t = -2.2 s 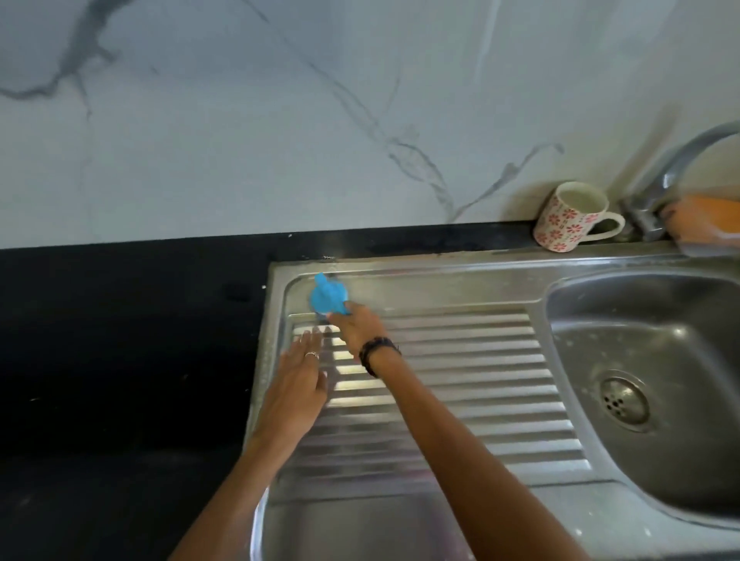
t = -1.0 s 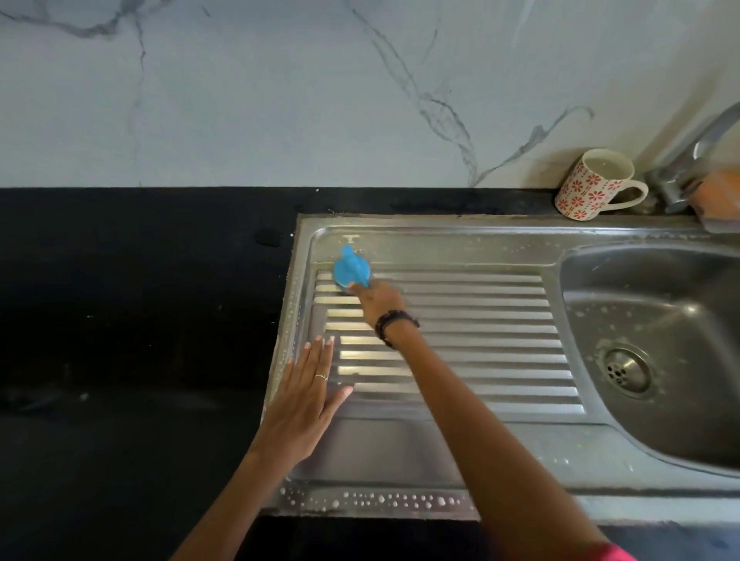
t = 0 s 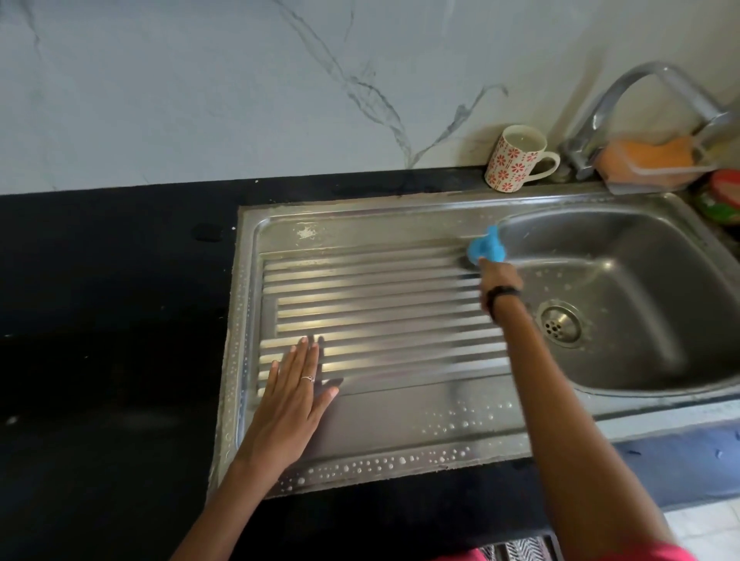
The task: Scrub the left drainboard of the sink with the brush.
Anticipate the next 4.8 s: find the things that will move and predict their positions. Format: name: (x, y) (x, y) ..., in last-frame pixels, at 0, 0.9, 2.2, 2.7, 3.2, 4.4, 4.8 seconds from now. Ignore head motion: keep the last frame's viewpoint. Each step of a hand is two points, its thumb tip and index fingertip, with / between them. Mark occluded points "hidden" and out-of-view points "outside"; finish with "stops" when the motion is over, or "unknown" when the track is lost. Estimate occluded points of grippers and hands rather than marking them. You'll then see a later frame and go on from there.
blue scrub brush: (489, 249) (464, 240) (263, 334) (286, 360) (413, 282) (461, 303) (422, 318)
left hand: (332, 391)/(310, 336) (291, 392)/(269, 339) (267, 430)/(242, 381) (275, 433)/(228, 388) (339, 429)/(305, 383) (357, 435)/(328, 389) (351, 440)/(321, 397)
right hand: (480, 260)/(486, 273) (451, 246)/(458, 256) (262, 352)/(275, 362) (287, 381)/(296, 388) (410, 294)/(413, 307) (456, 315)/(455, 335) (422, 336)/(421, 341)

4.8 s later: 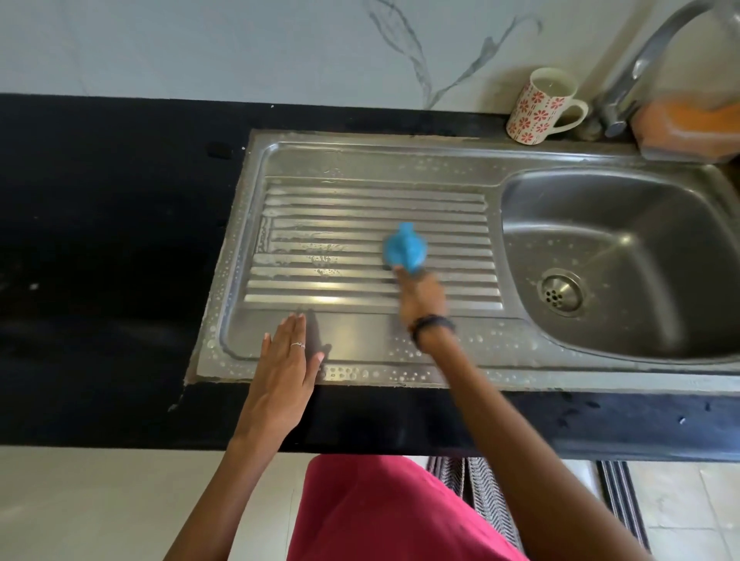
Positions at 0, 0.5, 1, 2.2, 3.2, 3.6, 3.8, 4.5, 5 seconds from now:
blue scrub brush: (407, 251) (427, 272) (276, 271) (307, 336) (417, 330) (503, 290) (524, 283) (526, 261) (516, 215)
left hand: (318, 345)/(297, 304) (316, 353)/(295, 311) (257, 371)/(232, 328) (285, 388)/(257, 338) (347, 367)/(323, 315) (413, 337)/(397, 288) (461, 305)/(445, 258) (488, 270)/(468, 231) (509, 305)/(491, 257)
right hand: (403, 266)/(405, 274) (420, 291)/(419, 309) (280, 281)/(288, 287) (324, 343)/(333, 366) (435, 341)/(450, 367) (507, 301)/(524, 331) (527, 297)/(544, 323) (533, 278)/(523, 294) (522, 225)/(514, 237)

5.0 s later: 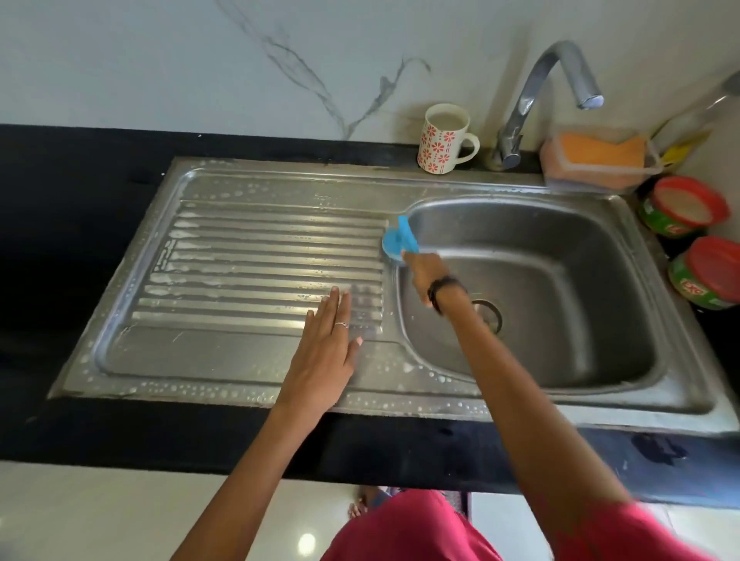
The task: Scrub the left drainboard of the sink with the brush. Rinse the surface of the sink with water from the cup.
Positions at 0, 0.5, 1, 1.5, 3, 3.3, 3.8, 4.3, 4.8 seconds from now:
blue scrub brush: (402, 242) (399, 285) (355, 194) (478, 224) (550, 360) (598, 325) (739, 292) outside outside
left hand: (359, 330)/(343, 282) (366, 341)/(352, 293) (370, 296)/(352, 256) (388, 289)/(383, 249) (444, 344)/(446, 305) (487, 344)/(486, 302) (592, 314)/(589, 273) (701, 363)/(678, 305) (649, 324)/(646, 284)
right hand: (404, 251)/(405, 262) (406, 299)/(410, 310) (355, 200)/(362, 207) (478, 228)/(479, 242) (560, 365)/(561, 374) (614, 340)/(629, 358) outside outside outside

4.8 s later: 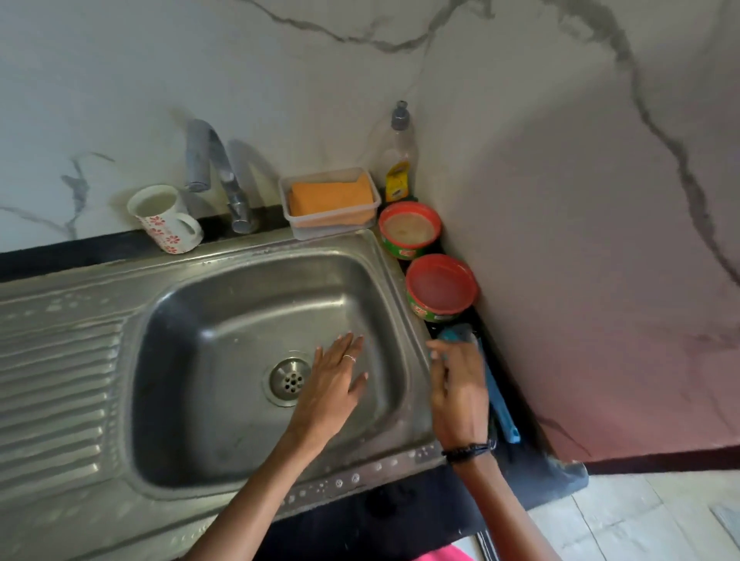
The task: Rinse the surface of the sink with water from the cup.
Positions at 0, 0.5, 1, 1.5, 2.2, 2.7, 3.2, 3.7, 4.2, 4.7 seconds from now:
white mug with red flowers: (165, 220) (165, 220) (165, 220) (128, 232) outside outside outside outside outside outside
left hand: (367, 364)/(359, 324) (176, 343)/(159, 308) outside outside outside outside outside outside outside outside
right hand: (442, 356)/(430, 347) (220, 266)/(215, 272) (146, 206)/(177, 214) (123, 223)/(136, 227) outside outside outside outside outside outside

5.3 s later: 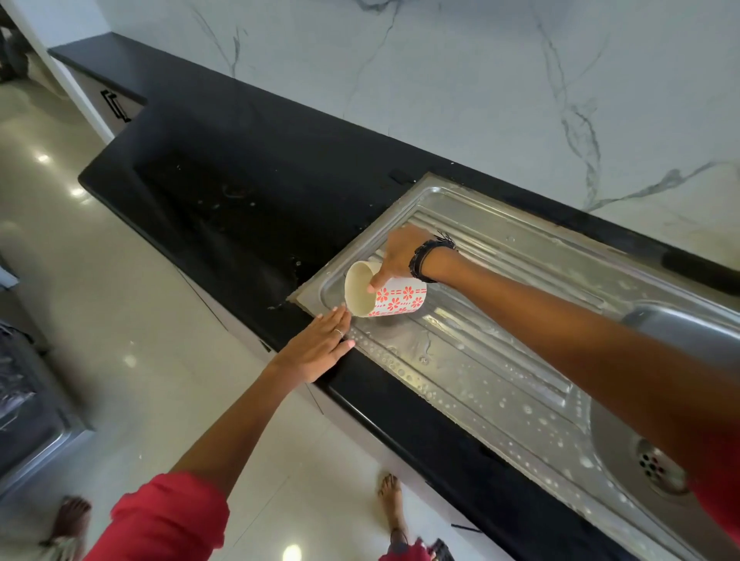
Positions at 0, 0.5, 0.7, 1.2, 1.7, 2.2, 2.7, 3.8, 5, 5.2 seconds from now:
white mug with red flowers: (385, 289) (419, 315) (444, 328) (533, 372) (593, 408) (600, 442) (691, 432) (460, 236) (498, 195) (514, 196)
left hand: (337, 337)/(344, 312) (370, 351)/(364, 314) (398, 374)/(383, 326) (443, 452)/(412, 361) (502, 401)/(488, 349) (495, 453)/(471, 379) (573, 415)/(542, 360) (402, 252)/(391, 235) (457, 195)/(440, 178) (487, 215)/(483, 193)
right hand: (365, 288)/(391, 273) (399, 311)/(432, 294) (426, 322)/(463, 314) (517, 359)/(550, 356) (576, 395)/(619, 399) (580, 428)/(619, 415) (684, 404)/outside (460, 216)/(483, 236) (490, 165)/(510, 176) (505, 165)/(528, 174)

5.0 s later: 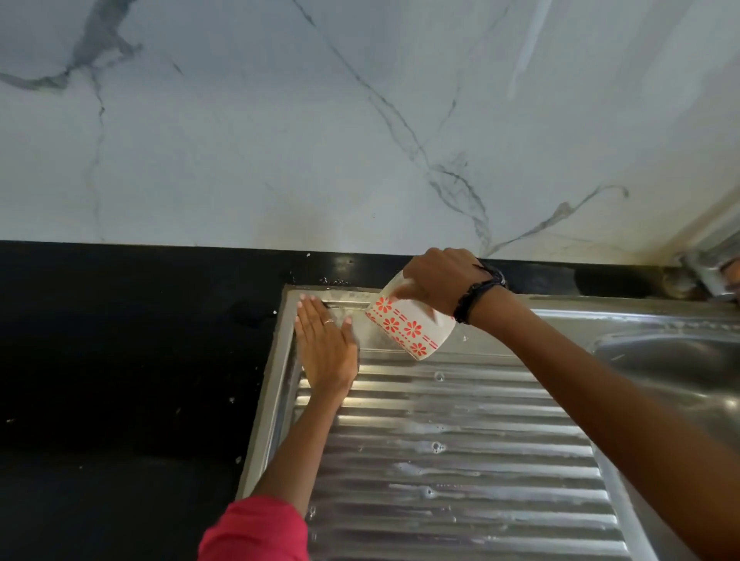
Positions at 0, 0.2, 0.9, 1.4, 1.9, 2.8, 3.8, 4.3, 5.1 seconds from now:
white mug with red flowers: (412, 318) (431, 312) (535, 318) (624, 338) (567, 322) (481, 390) (593, 486) (655, 490) (548, 406)
left hand: (346, 313)/(309, 294) (396, 321)/(372, 289) (493, 359)/(487, 323) (509, 341)/(474, 311) (421, 348)/(397, 311) (414, 409)/(396, 365) outside/(437, 478) (481, 546)/(435, 496) (335, 464)/(302, 432)
right hand: (382, 285)/(410, 280) (402, 277)/(430, 270) (516, 288)/(538, 284) (597, 297)/(614, 294) (575, 297)/(581, 294) (450, 383)/(434, 347) (561, 481)/(529, 427) (626, 488)/(600, 438) (561, 386)/(547, 353)

